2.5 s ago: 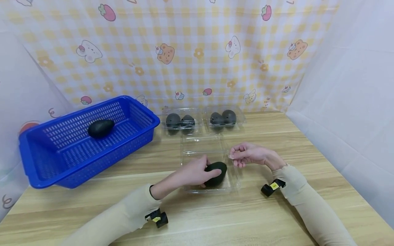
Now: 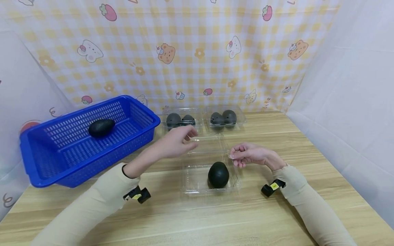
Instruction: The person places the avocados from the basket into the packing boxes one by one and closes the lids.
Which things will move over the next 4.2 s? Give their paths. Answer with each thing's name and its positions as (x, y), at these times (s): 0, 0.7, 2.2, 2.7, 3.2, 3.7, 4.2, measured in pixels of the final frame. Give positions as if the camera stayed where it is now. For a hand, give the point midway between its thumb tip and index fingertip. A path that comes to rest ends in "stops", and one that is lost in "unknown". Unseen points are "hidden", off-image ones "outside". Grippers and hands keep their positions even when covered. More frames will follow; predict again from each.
left hand: (196, 141) (168, 113) (118, 96) (109, 105) (105, 116) (101, 125) (103, 128)

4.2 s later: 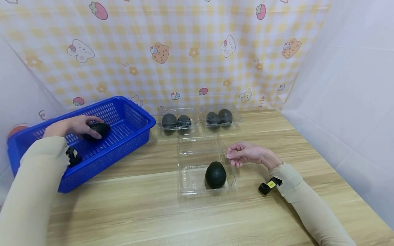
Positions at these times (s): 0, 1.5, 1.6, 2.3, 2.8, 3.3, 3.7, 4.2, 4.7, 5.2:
elongated dark green avocado: (97, 132) (102, 103) (105, 103) (122, 106) (136, 112) (152, 124) (165, 135) (178, 150) (190, 163) (197, 169)
left hand: (96, 130) (105, 98) (107, 98) (123, 101) (137, 108) (154, 119) (167, 131) (181, 146) (193, 159) (201, 167)

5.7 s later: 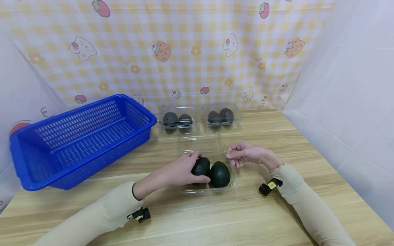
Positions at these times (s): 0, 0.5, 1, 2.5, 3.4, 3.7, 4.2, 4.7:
left hand: (205, 170) (206, 170) (203, 165) (176, 152) (174, 157) (174, 159) (173, 158) (172, 153)
right hand: (227, 159) (227, 159) (227, 159) (223, 150) (222, 155) (223, 156) (222, 155) (222, 153)

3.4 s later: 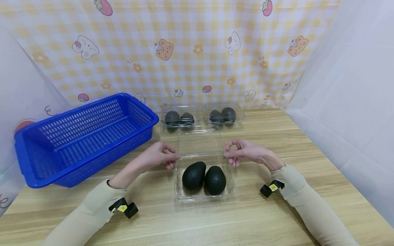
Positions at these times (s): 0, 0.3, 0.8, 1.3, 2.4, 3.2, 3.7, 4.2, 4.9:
round dark green avocado: (215, 180) (215, 180) (215, 180) (215, 180) (215, 180) (215, 180) (215, 180) (215, 180) (209, 157)
elongated dark green avocado: (194, 176) (194, 176) (194, 176) (194, 176) (194, 176) (194, 176) (194, 176) (194, 176) (190, 155)
clear plastic clamshell box: (203, 165) (203, 163) (202, 162) (201, 159) (200, 160) (200, 162) (201, 165) (200, 165) (199, 154)
left hand: (175, 156) (175, 158) (175, 157) (174, 152) (172, 149) (169, 146) (171, 155) (171, 156) (170, 150)
right hand: (224, 154) (225, 155) (224, 154) (223, 152) (223, 148) (225, 143) (224, 148) (224, 152) (221, 144)

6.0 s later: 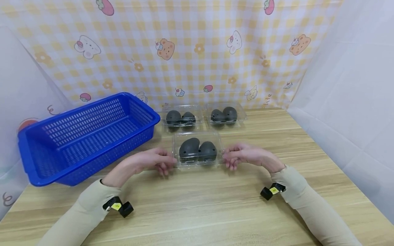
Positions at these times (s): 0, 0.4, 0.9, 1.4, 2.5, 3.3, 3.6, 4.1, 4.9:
round dark green avocado: (207, 152) (207, 151) (207, 150) (207, 150) (218, 148) (231, 145) (235, 143) (240, 141) (241, 140)
elongated dark green avocado: (189, 150) (189, 149) (189, 148) (189, 148) (200, 146) (214, 142) (218, 140) (223, 139) (223, 137)
clear plastic clamshell box: (198, 150) (198, 148) (197, 147) (198, 147) (209, 145) (222, 142) (226, 140) (232, 137) (232, 136)
left hand: (172, 165) (174, 167) (174, 164) (174, 164) (187, 163) (203, 158) (208, 156) (214, 153) (217, 151)
right hand: (222, 160) (222, 160) (222, 158) (222, 158) (233, 157) (247, 154) (252, 152) (257, 149) (257, 146)

